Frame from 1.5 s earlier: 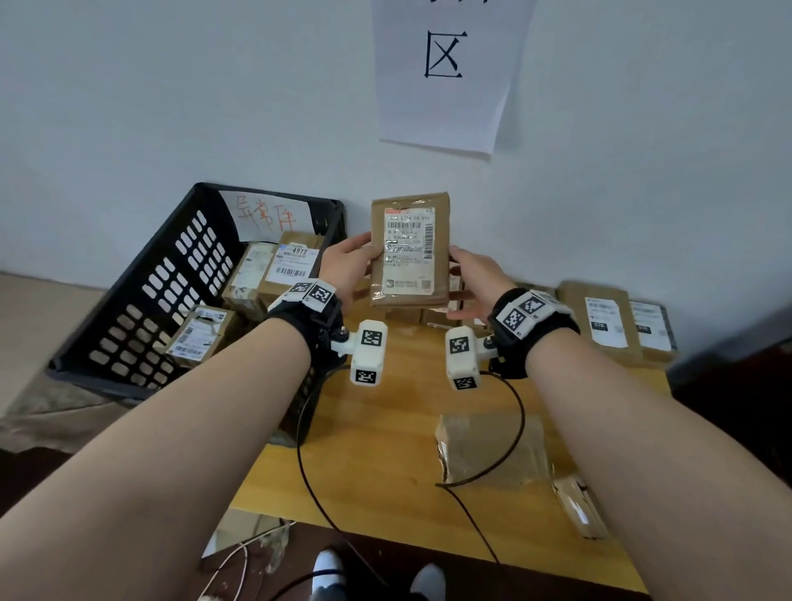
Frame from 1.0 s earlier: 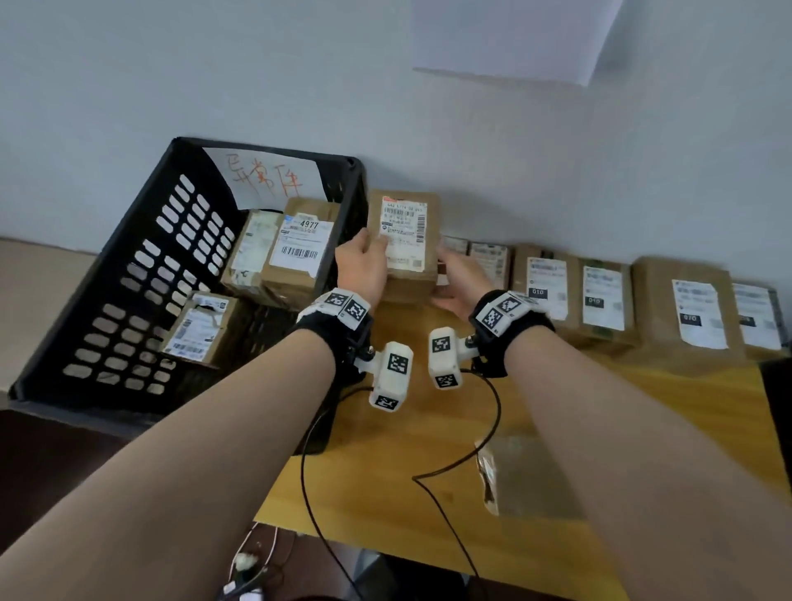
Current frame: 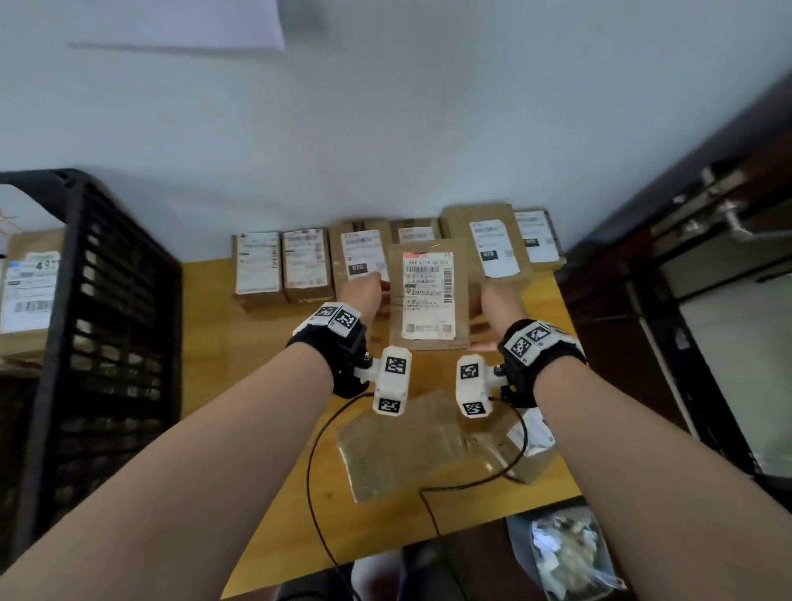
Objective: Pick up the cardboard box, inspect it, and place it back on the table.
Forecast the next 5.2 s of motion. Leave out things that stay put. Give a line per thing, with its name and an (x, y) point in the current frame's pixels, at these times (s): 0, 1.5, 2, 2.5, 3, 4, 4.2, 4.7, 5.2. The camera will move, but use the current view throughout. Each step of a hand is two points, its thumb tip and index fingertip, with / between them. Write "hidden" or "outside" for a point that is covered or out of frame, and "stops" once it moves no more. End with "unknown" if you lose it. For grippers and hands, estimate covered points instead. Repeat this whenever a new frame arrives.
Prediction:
cardboard box with red-marked shipping label: (429, 294) (522, 312) (522, 314) (522, 314) (522, 314) hidden hidden hidden hidden
worn cardboard box with torn 010 label: (522, 440) (522, 440) (515, 423) (474, 342) (285, 163) hidden hidden hidden hidden
left hand: (377, 277)/(396, 290) (531, 323)/(532, 333) (519, 380)/(518, 398) (473, 321)/(448, 332) (230, 163)/(231, 179) unknown
right hand: (473, 286)/(461, 307) (575, 318)/(574, 331) (546, 358)/(551, 377) (492, 294)/(502, 302) (325, 85)/(341, 22) unknown

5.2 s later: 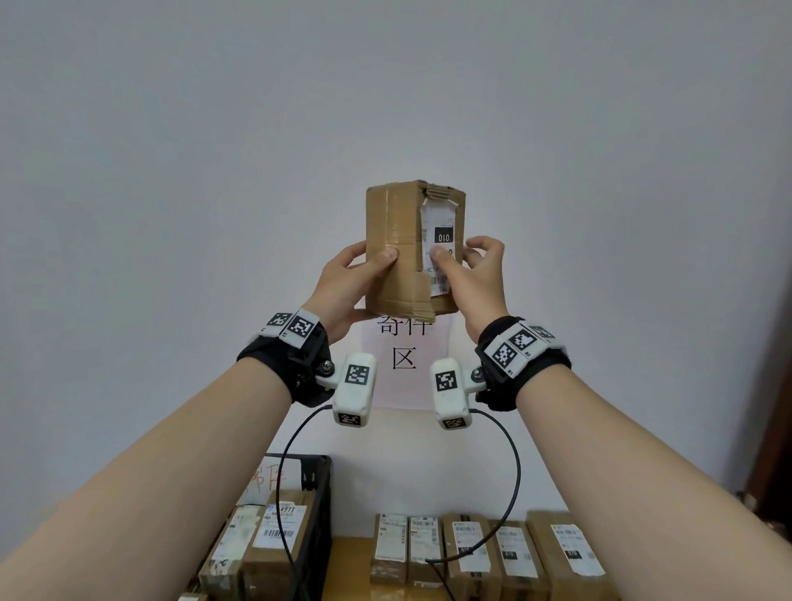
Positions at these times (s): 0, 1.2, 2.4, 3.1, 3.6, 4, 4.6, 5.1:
worn cardboard box with torn 010 label: (415, 250) (407, 265) (422, 251) (417, 259) (415, 267) (412, 255) (409, 255) (406, 266)
left hand: (394, 252)/(380, 246) (401, 247)/(369, 244) (396, 232)/(391, 239) (373, 239)/(389, 244) (365, 227)/(389, 244) (391, 250)/(385, 232) (387, 248)/(384, 229) (372, 225)/(387, 242)
right hand: (435, 248)/(459, 242) (443, 247)/(453, 242) (456, 241)/(467, 244) (464, 254)/(440, 243) (464, 245)/(448, 240) (456, 240)/(444, 240) (451, 241)/(440, 243) (461, 233)/(456, 237)

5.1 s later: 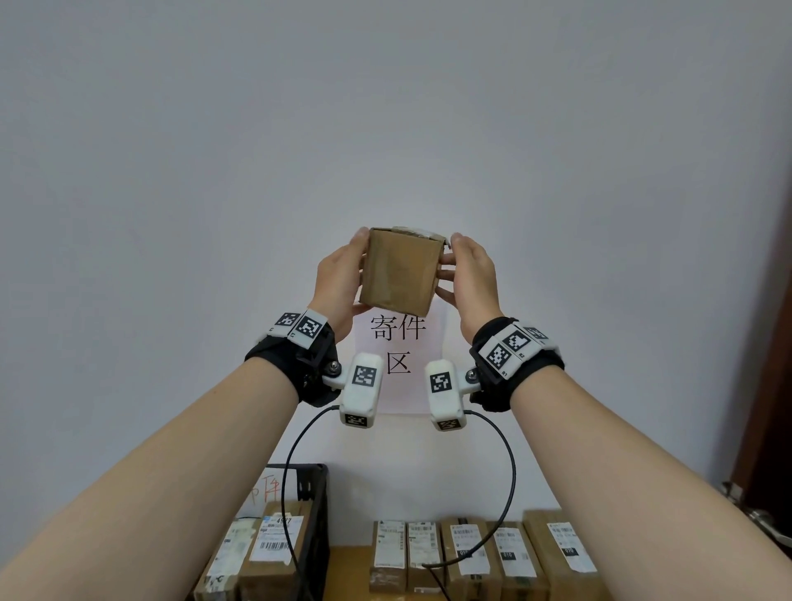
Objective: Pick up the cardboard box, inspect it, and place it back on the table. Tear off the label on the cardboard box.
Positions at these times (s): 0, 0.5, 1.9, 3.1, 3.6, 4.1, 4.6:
worn cardboard box with torn 010 label: (403, 270) (411, 255) (423, 267) (397, 600) outside stops
left hand: (368, 231)/(382, 247) (376, 289)/(386, 254) (398, 271)/(397, 259) outside/(380, 583) outside outside outside
right hand: (455, 238)/(449, 241) (438, 276)/(436, 238) (473, 253)/(448, 264) outside outside outside outside

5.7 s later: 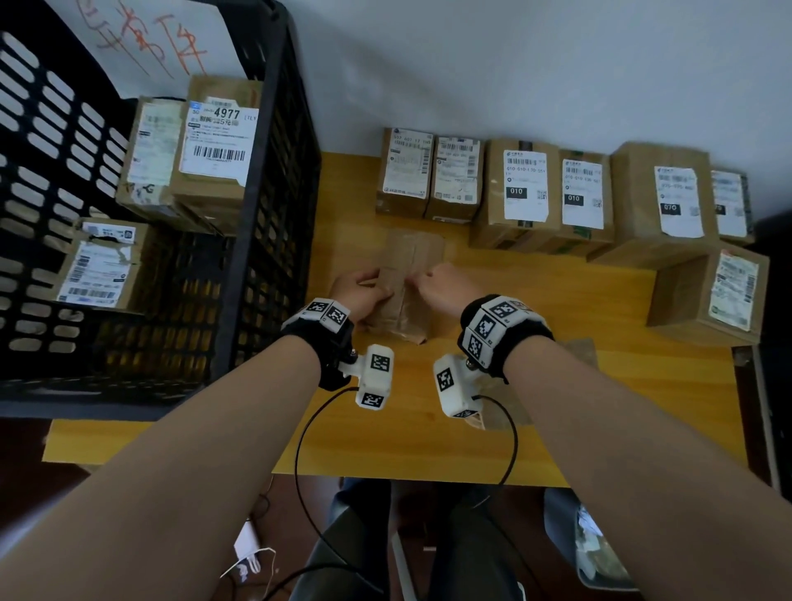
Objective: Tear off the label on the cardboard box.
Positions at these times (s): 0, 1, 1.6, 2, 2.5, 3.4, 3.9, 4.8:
worn cardboard box with torn 010 label: (406, 284) (405, 284) (412, 275) (406, 276) (407, 277) (420, 278) (417, 279) (413, 266)
left hand: (390, 286)/(381, 269) (389, 287)/(381, 280) (389, 271)/(381, 273) (388, 291)/(377, 279) (388, 292)/(378, 280) (406, 286)/(400, 287) (399, 290)/(396, 288) (381, 219)/(396, 238)
right hand: (413, 270)/(418, 299) (441, 269)/(438, 279) (418, 252)/(417, 267) (403, 272)/(414, 292) (436, 244)/(424, 259) (431, 261)/(430, 281) (414, 272)/(424, 294) (458, 214)/(437, 244)

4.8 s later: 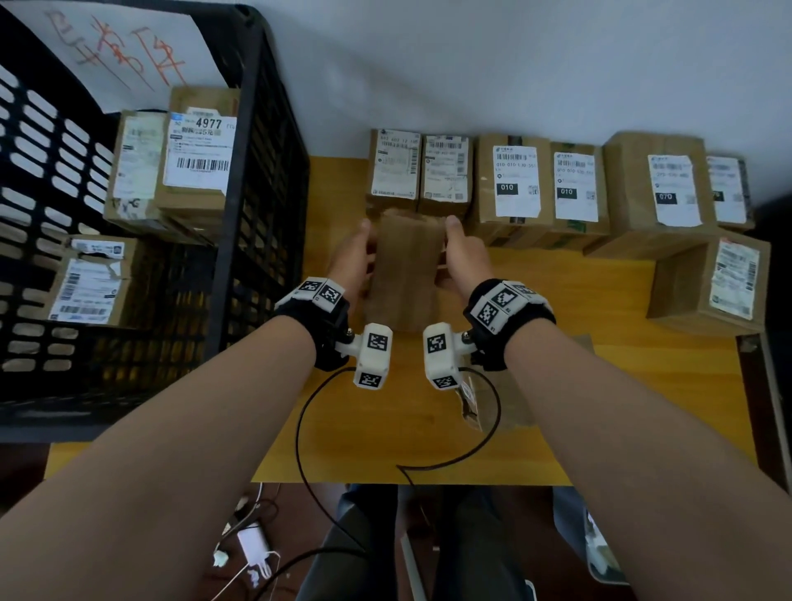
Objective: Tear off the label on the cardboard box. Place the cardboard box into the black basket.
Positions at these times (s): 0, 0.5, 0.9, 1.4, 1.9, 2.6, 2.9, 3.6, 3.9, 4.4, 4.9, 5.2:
worn cardboard box with torn 010 label: (405, 269) (412, 244) (408, 250) (404, 253) (410, 259) (417, 227) (427, 227) (421, 231) (424, 204) outside hidden outside
left hand: (370, 222)/(386, 241) (401, 231)/(388, 236) (399, 248)/(384, 248) (392, 249)/(377, 220) (367, 261)/(381, 218) (402, 226)/(392, 222) (405, 238)/(394, 236) (395, 236)/(385, 234) (394, 184)/(381, 193) (472, 28)/outside outside outside
right hand: (447, 214)/(428, 245) (443, 190)/(432, 215) (417, 229)/(428, 263) (462, 188)/(444, 220) (444, 262)/(436, 225) (430, 226)/(413, 216) (424, 251)/(414, 238) (454, 249)/(446, 236) (464, 213)/(448, 204) outside outside outside

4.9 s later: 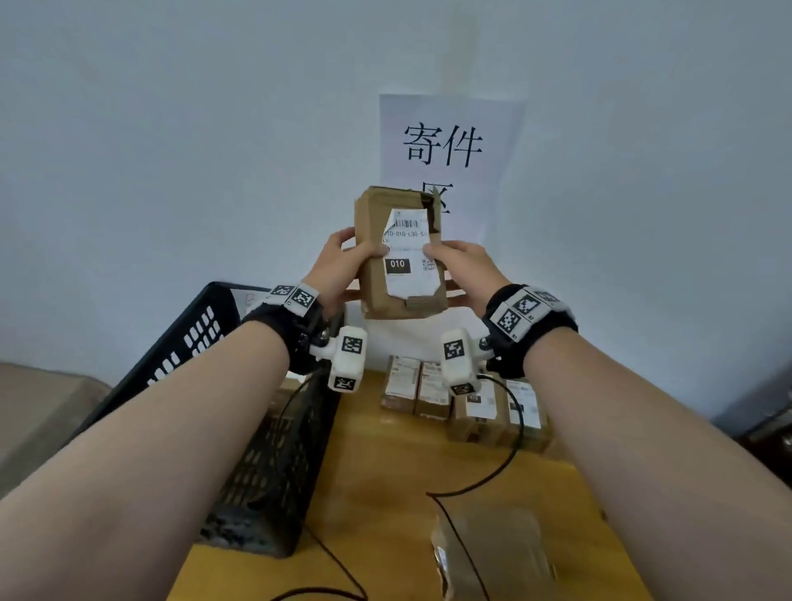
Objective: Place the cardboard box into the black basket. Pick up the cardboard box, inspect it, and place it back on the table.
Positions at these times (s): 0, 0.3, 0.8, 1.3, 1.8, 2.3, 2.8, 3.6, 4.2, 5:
worn cardboard box with torn 010 label: (401, 252) (331, 292) (230, 388) (226, 452) (229, 435) (239, 445) stops
wide cardboard box with clear tape: (493, 554) (493, 554) (493, 554) (493, 554) (493, 554) (493, 554) (493, 554) (471, 478) (495, 258) (527, 116)
left hand: (383, 249)/(362, 235) (313, 275)/(303, 282) (218, 372)/(224, 381) (222, 419)/(221, 438) (220, 410)/(220, 418) (311, 338)/(317, 338) (447, 457)/(449, 460) (444, 459)/(444, 469) (429, 220)/(444, 240) (442, 57)/(450, 89)
right hand: (425, 249)/(428, 250) (357, 286)/(360, 290) (251, 385)/(266, 387) (235, 417)/(251, 436) (236, 406)/(256, 418) (330, 353)/(323, 357) (517, 460)/(518, 462) (513, 462)/(512, 468) (588, 217)/(553, 245) (656, 89)/(608, 102)

